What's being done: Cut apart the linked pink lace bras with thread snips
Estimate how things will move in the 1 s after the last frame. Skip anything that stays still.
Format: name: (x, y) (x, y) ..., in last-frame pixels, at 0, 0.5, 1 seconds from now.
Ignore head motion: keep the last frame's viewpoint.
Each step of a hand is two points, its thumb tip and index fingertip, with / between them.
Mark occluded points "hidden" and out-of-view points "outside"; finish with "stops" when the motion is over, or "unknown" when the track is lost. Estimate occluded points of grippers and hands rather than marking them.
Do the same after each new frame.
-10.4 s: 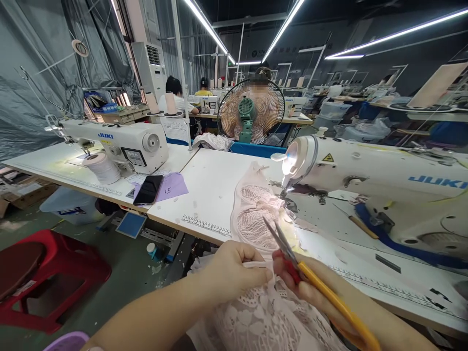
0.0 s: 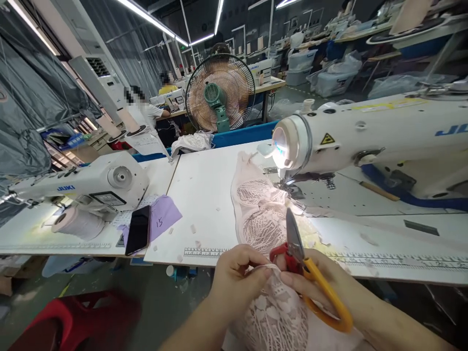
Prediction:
pink lace bra: (276, 317) (278, 306) (286, 305)
left hand: (271, 272)/(270, 273) (283, 255)/(274, 259) (282, 256)/(272, 262)
right hand: (275, 275)/(291, 283) (279, 259)/(291, 268) (281, 260)/(296, 270)

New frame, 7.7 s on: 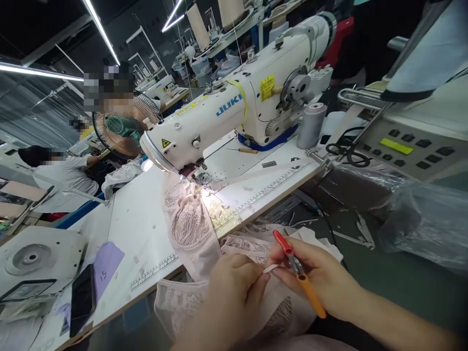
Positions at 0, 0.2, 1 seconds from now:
scissors with orange and red handles: hidden (295, 273) (285, 271)
pink lace bra: (272, 307) (275, 307) (257, 299)
left hand: (263, 270)/(263, 294) (265, 271)/(270, 283) (242, 261)/(238, 284)

